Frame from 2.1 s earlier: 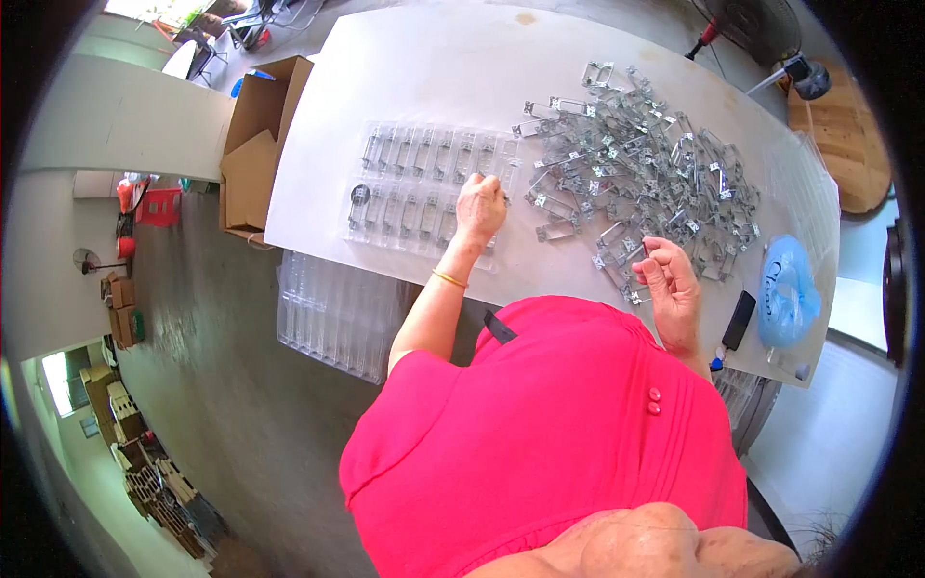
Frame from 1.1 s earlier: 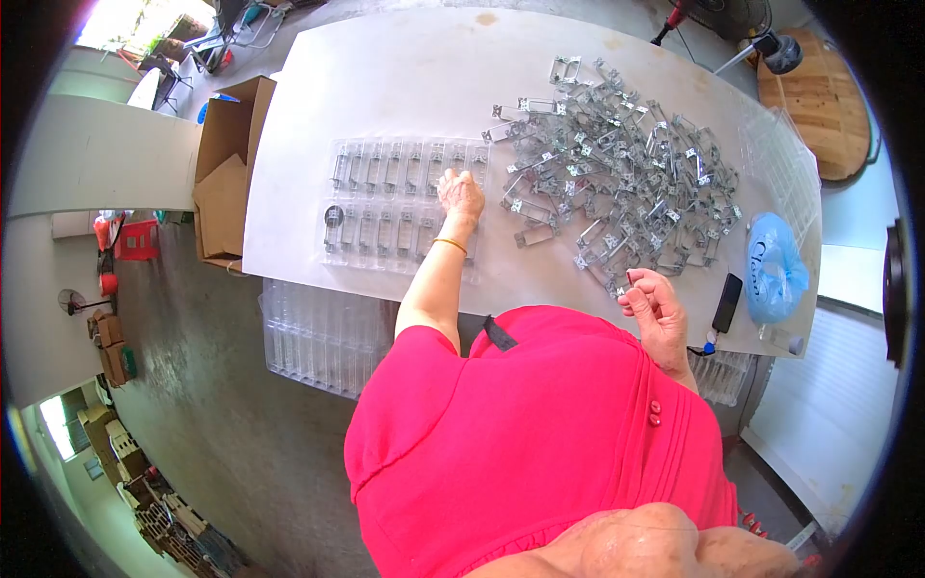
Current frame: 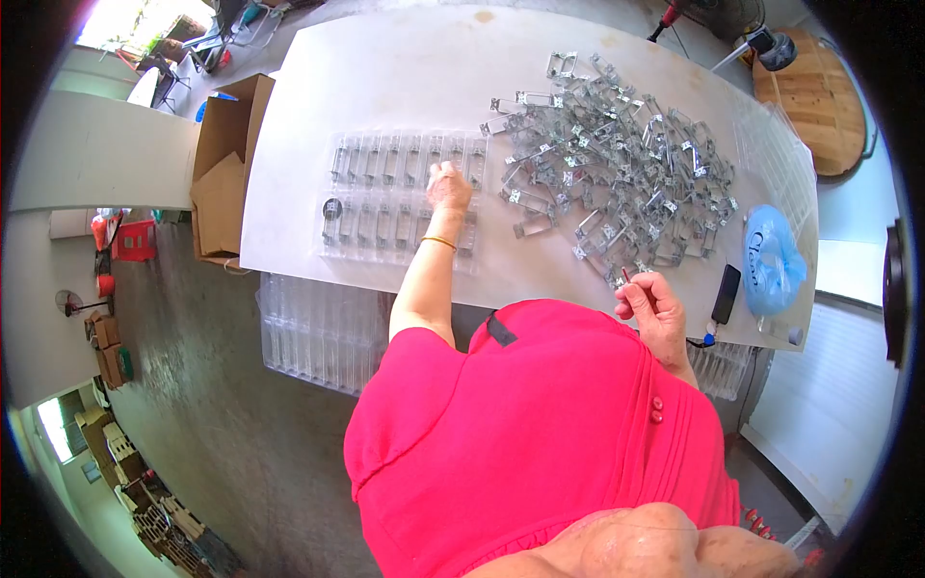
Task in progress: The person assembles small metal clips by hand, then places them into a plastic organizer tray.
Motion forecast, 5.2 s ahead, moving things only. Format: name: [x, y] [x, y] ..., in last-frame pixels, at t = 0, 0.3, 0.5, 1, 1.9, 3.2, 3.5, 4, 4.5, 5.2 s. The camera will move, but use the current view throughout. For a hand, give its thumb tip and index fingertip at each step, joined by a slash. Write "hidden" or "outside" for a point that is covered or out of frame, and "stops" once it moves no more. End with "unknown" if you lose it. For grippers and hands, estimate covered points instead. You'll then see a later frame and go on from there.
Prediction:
clear plastic organizer tray: [324, 329] [324, 329] [324, 329] [324, 329] [324, 329] [306, 350] [292, 379] [353, 245] [394, 202] [400, 192]
small thin metal pin: [626, 275] [632, 287] [634, 291] [616, 340] [561, 375] [421, 354] [448, 361] [550, 346] [573, 298] [555, 277]
left hand: [461, 175]/[453, 171] [418, 195]/[414, 197] [403, 237]/[401, 239] [460, 379]/[460, 379] [422, 388]/[427, 386] [301, 363]/[298, 361] [294, 388]/[291, 386] [350, 281]/[344, 278] [380, 216]/[374, 209] [390, 209]/[385, 203]
right hand: [632, 289]/[629, 289] [632, 294]/[631, 291] [631, 298]/[631, 295] [619, 353]/[622, 349] [568, 386]/[574, 375] [431, 368]/[438, 360] [458, 374]/[465, 365] [561, 357]/[564, 346] [579, 317]/[586, 309] [560, 292]/[569, 287]

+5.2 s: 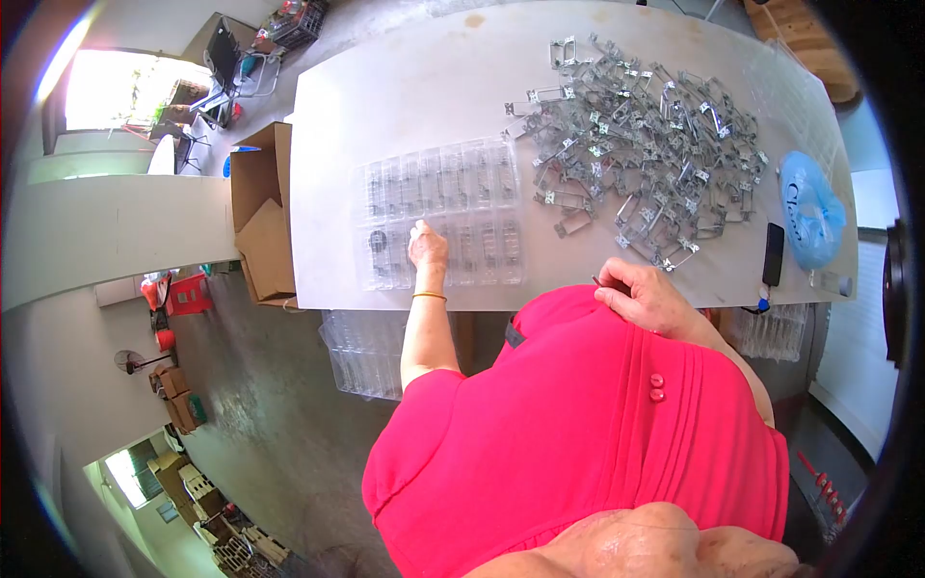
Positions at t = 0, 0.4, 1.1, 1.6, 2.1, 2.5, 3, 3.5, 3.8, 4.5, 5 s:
small thin metal pin: [596, 280] [595, 282] [593, 283] [587, 285] [560, 287] [546, 287] [553, 294] [644, 297] [678, 312] [696, 295] [671, 269]
left hand: [432, 233]/[426, 227] [433, 231]/[425, 226] [434, 230]/[421, 231] [385, 263]/[376, 266] [375, 277]/[376, 283] [376, 277]/[369, 281] [369, 277]/[375, 280] [434, 323]/[437, 324] [522, 332]/[521, 330] [587, 280]/[584, 280] [611, 188]/[607, 187]
right hand: [603, 295]/[611, 288] [602, 297]/[611, 289] [601, 299]/[608, 293] [593, 300]/[601, 295] [564, 302]/[574, 296] [551, 302]/[562, 296] [560, 309]/[565, 300] [655, 307]/[652, 303] [691, 320]/[686, 313] [705, 303]/[701, 299] [683, 277]/[680, 275]

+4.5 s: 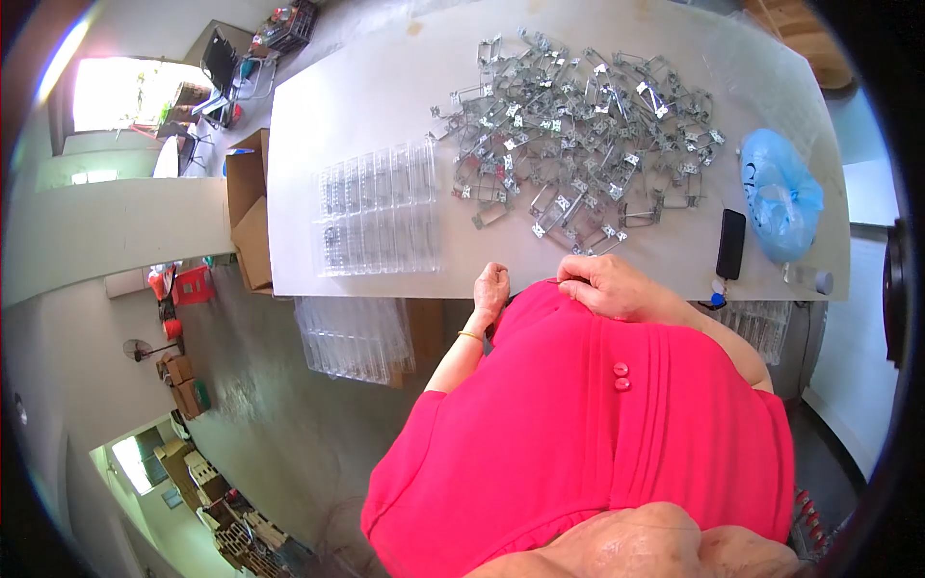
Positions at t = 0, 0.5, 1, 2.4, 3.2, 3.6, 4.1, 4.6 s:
metal wire clip with hinge plate: hidden hidden [523, 94] [560, 255] [515, 251] [492, 275] [498, 223] [525, 204]
small thin metal pin: [558, 280] [534, 253] [554, 247] hidden [537, 209] [535, 206] [512, 194] [523, 186]
left hand: [505, 270]/[505, 269] [515, 179]/[514, 179] [542, 108]/[537, 103] [567, 275]/[549, 249] [522, 260]/[516, 246] [489, 231]/[501, 245] [494, 213]/[505, 223] [523, 221]/[525, 222]
right hand: [566, 288]/[567, 285] [544, 262]/[547, 260] [559, 254]/[565, 254] [580, 222]/[579, 222] [541, 220]/[543, 220] [538, 223]/[541, 221] [527, 203]/[529, 203] [528, 191]/[530, 183]

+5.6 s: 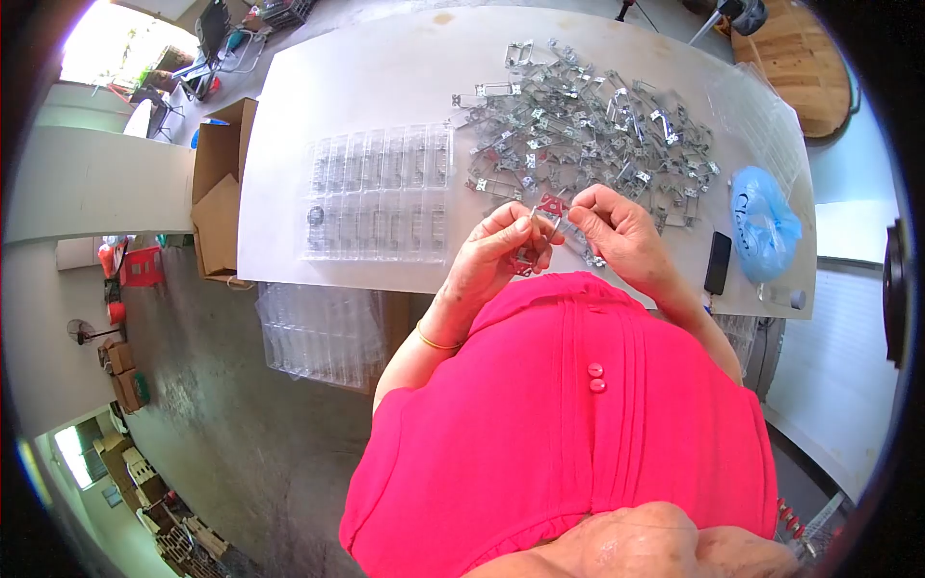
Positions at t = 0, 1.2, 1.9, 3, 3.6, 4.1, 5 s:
metal wire clip with hinge plate: [539, 231] [605, 226] [604, 182] [547, 217] [565, 232] [571, 224] [600, 188]
small thin metal pin: [567, 210] [608, 203] [626, 161] [564, 226] [608, 213] [629, 175] [619, 178]
left hand: [524, 217]/[532, 235] [591, 242]/[588, 239] [594, 175]/[596, 191] [535, 221]/[543, 227] [531, 227]/[549, 220] [564, 199]/[577, 221] [590, 193]/[598, 205]
right hand: [578, 212]/[578, 222] [613, 203]/[614, 213] [645, 159]/[647, 161] [578, 230]/[576, 231] [612, 226]/[619, 220] [631, 192]/[632, 186] [629, 186]/[633, 183]

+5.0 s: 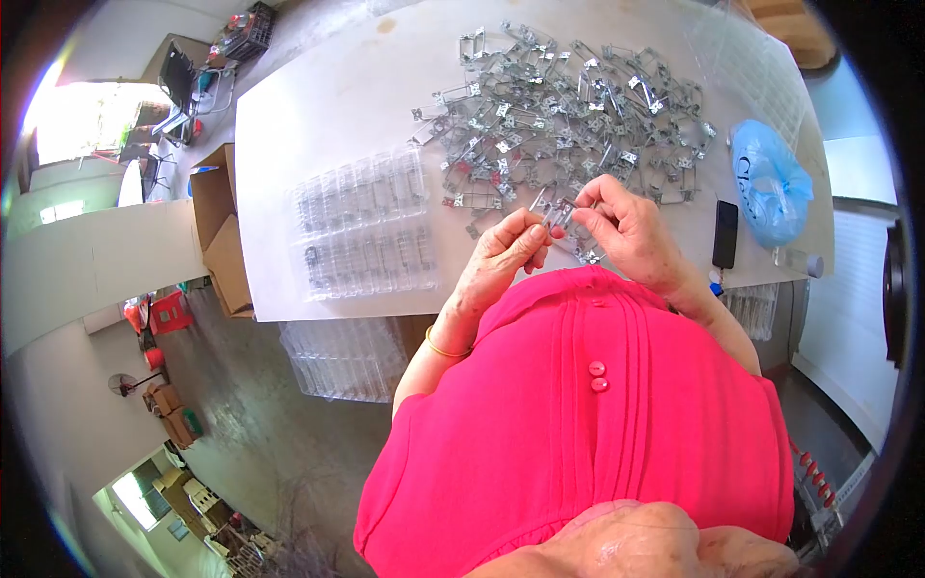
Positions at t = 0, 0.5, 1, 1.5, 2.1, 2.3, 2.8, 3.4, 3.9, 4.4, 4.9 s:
metal wire clip with hinge plate: [552, 221] [548, 265] [544, 326] [500, 290] [538, 250] [547, 255] [537, 284] [508, 281] [521, 272] [549, 246] [473, 233]
small thin metal pin: [572, 207] [556, 247] [558, 247] [541, 265] [554, 234] [561, 231] [566, 215] [524, 268] [532, 268] [565, 228] [591, 193]
left hand: [542, 229]/[555, 236] [545, 286]/[546, 283] [534, 334]/[534, 329] [481, 280]/[487, 302] [524, 267]/[536, 273] [530, 267]/[538, 274] [524, 292]/[531, 300] [496, 293]/[504, 301] [513, 291]/[514, 292] [544, 268]/[532, 257] [498, 225]/[494, 216]
right hand: [584, 214]/[590, 208] [562, 255]/[564, 256] [564, 256]/[581, 261] [549, 273]/[554, 275] [563, 236]/[558, 234] [568, 230]/[558, 238] [570, 217]/[572, 225] [536, 275]/[541, 271] [541, 273]/[539, 274] [575, 233]/[574, 233] [603, 207]/[603, 203]

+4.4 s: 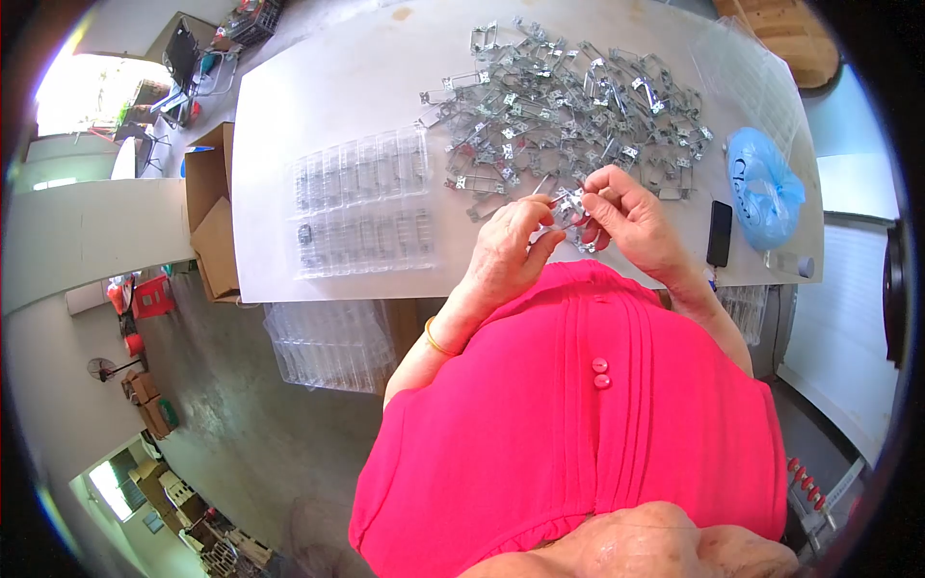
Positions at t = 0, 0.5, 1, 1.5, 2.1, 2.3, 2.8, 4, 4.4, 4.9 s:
metal wire clip with hinge plate: [564, 211] [485, 198] [536, 210] [504, 256] [534, 273] [550, 258] [517, 260] [286, 266] [288, 263] [296, 264]
small thin metal pin: [581, 194] [605, 163] [556, 210] [509, 260] [547, 260] [573, 252] [564, 254] [411, 238] [402, 243] [413, 246]
left hand: [558, 234]/[546, 222] [512, 192]/[508, 183] [541, 216]/[555, 231] [515, 272]/[502, 270] [532, 280]/[532, 282] [551, 268]/[550, 271] [511, 257]/[506, 262] [295, 260]/[289, 255] [298, 259]/[288, 253] [302, 257]/[296, 254]
right hand: [591, 198]/[589, 199] [617, 176]/[617, 173] [567, 231]/[563, 215] [523, 266]/[524, 256] [550, 268]/[559, 262] [572, 258]/[581, 254] [570, 261]/[575, 256] [416, 245]/[419, 242] [407, 249]/[409, 246] [418, 253]/[421, 250]

